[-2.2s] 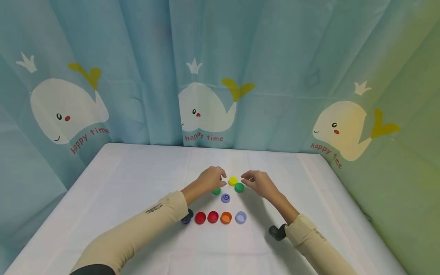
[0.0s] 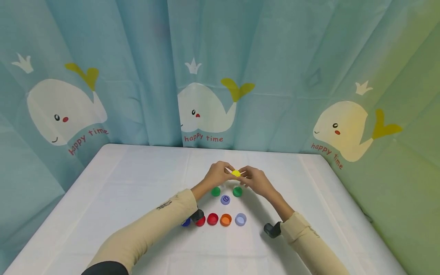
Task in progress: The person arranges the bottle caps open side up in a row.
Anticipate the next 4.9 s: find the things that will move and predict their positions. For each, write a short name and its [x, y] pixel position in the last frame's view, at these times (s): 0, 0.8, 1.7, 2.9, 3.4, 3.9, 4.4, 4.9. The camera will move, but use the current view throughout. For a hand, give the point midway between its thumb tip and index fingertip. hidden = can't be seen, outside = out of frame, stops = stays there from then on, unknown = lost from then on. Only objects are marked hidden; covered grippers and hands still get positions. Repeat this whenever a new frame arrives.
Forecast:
yellow bottle cap: [236, 173] [243, 181] [253, 203] [254, 220] stops
left hand: [236, 175] [244, 180] [251, 204] [250, 222] [225, 195] [211, 188] stops
right hand: [238, 177] [245, 183] [255, 208] [258, 222] [247, 207] [223, 192] [217, 194] [217, 192]

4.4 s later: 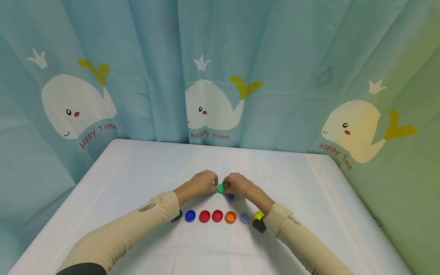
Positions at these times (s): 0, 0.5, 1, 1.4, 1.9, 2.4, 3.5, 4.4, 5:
green bottle cap: [221, 188] [222, 186] [224, 180] [227, 178] [239, 183] [252, 198] [269, 214] [271, 219] [272, 220]
left hand: [216, 190] [219, 188] [221, 179] [226, 178] [239, 184] [249, 200] [264, 218] [264, 224] [258, 210]
right hand: [223, 191] [223, 190] [225, 183] [228, 180] [241, 187] [255, 202] [274, 220] [274, 227] [275, 221]

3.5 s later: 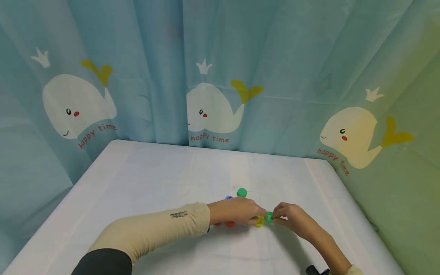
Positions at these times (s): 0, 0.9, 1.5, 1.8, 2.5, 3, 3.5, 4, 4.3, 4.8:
green bottle cap: [242, 192] [242, 192] [242, 192] [242, 192] [242, 192] [243, 193] [243, 192] [246, 186] [251, 185] [262, 193]
left hand: [263, 221] [264, 227] [258, 213] [237, 199] [237, 195] [239, 198] [242, 192] [246, 184] [251, 185] [263, 195]
right hand: [273, 223] [274, 230] [275, 224] [266, 207] [245, 197] [244, 197] [246, 196] [247, 188] [252, 188] [264, 199]

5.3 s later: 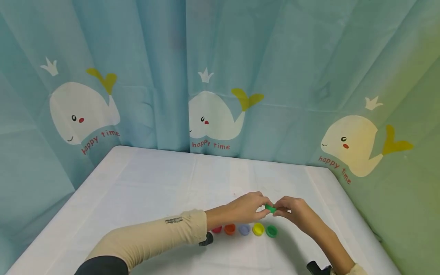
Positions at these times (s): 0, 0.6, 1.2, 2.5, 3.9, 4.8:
green bottle cap: [270, 209] [281, 222] [287, 232] stops
left hand: [270, 212] [276, 225] [282, 239] [239, 205] [226, 205] [227, 210]
right hand: [274, 215] [285, 228] [291, 240] [271, 219] [233, 208] [230, 210]

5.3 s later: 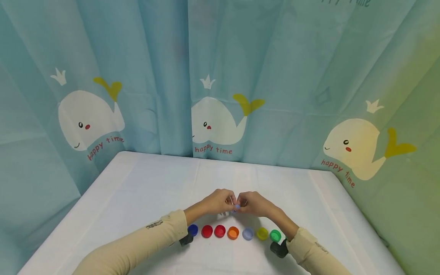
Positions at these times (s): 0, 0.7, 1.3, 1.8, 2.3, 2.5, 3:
lavender bottle cap with dark logo: [236, 207] [255, 200] [276, 209] [292, 219] [303, 227] [303, 231] [303, 233]
left hand: [235, 209] [254, 206] [274, 216] [289, 225] [300, 230] [301, 235] [298, 240]
right hand: [238, 210] [258, 206] [280, 217] [296, 227] [307, 235] [308, 237] [306, 238]

